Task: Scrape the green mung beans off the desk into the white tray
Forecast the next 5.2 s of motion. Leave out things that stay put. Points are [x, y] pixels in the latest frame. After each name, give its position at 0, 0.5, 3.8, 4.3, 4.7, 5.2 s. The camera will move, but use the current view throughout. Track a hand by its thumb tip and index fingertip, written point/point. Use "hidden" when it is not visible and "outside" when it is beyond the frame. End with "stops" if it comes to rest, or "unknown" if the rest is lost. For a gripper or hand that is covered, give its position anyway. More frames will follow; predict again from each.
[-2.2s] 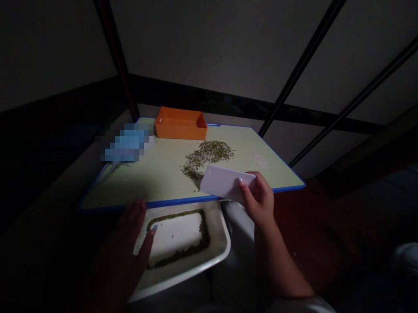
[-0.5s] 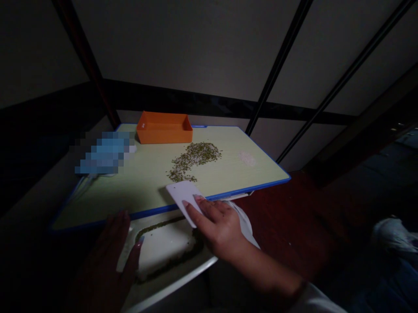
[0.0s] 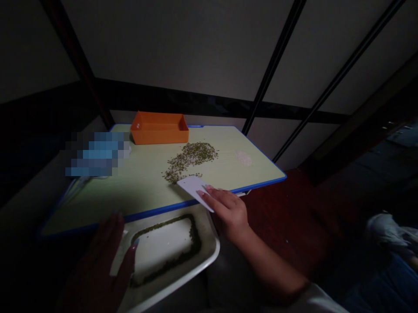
white plastic scraper: [198, 191] [196, 197] [238, 165] [237, 159] [218, 164] [207, 167]
right hand: [212, 203]/[200, 195] [210, 212]/[199, 203] [248, 178]/[237, 165] [248, 157]/[246, 152] [227, 160]/[229, 158] [217, 163]/[218, 161]

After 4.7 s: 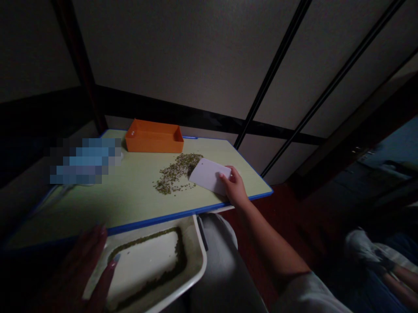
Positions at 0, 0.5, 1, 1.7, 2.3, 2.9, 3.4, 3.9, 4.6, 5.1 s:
white plastic scraper: [211, 177] [200, 179] [214, 183] [210, 187] [211, 186] [207, 188] [202, 191] [194, 194] [196, 195] [198, 192]
right hand: [219, 174]/[221, 172] [210, 176]/[211, 174] [226, 177]/[227, 175] [222, 182]/[224, 180] [223, 180]/[224, 180] [218, 182]/[220, 182] [214, 184]/[215, 184] [208, 188]/[209, 189] [211, 189]/[212, 188] [211, 186]/[212, 185]

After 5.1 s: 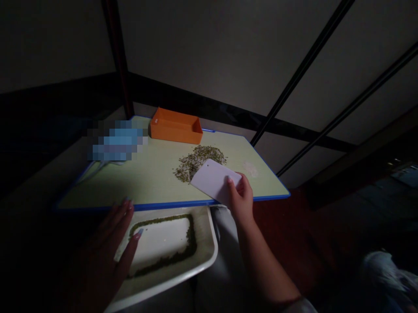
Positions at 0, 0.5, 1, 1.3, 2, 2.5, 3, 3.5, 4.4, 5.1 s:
white plastic scraper: [216, 183] [206, 185] [205, 189] [241, 178] [230, 181] [223, 183] [228, 187] [224, 185] [227, 189] [222, 190]
right hand: [229, 178]/[229, 178] [221, 179]/[220, 179] [222, 183]/[223, 181] [256, 176]/[255, 177] [243, 178]/[243, 179] [236, 180]/[236, 180] [242, 185]/[242, 184] [238, 181]/[238, 181] [241, 185]/[241, 185] [236, 188]/[236, 185]

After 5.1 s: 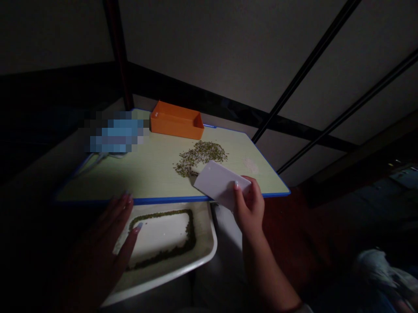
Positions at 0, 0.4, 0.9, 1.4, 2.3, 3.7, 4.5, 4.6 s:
white plastic scraper: [221, 186] [225, 185] [226, 187] [210, 196] [221, 187] [232, 179] [225, 178] [224, 179]
right hand: [235, 185]/[235, 182] [237, 186]/[237, 182] [239, 190]/[239, 187] [225, 201]/[224, 198] [233, 191]/[234, 187] [244, 181]/[244, 179] [237, 180]/[237, 179] [237, 181]/[237, 180]

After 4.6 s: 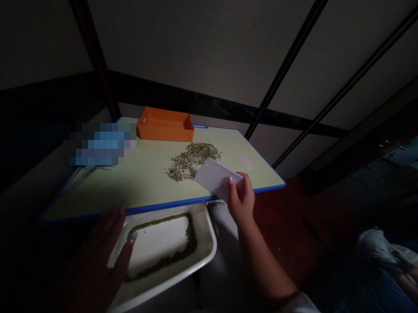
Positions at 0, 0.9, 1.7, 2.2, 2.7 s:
white plastic scraper: [217, 179] [172, 205] [182, 202] [183, 202] [188, 202]
right hand: [231, 180]/[231, 179] [182, 224]/[170, 210] [190, 220]/[178, 205] [193, 220]/[183, 206] [200, 218]/[189, 204]

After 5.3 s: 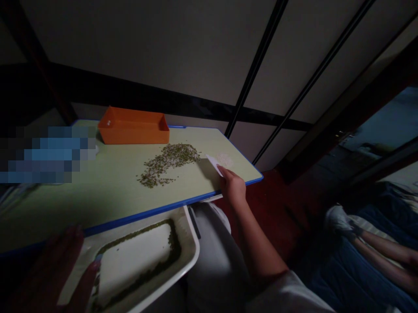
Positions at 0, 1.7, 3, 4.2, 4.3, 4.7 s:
white plastic scraper: [217, 166] [194, 161] [192, 167] [204, 171] stops
pile of green mung beans: [168, 162] [159, 162] stops
right hand: [223, 179]/[216, 166] [207, 156]/[209, 154] [202, 161]/[205, 162] [212, 164]/[214, 160] stops

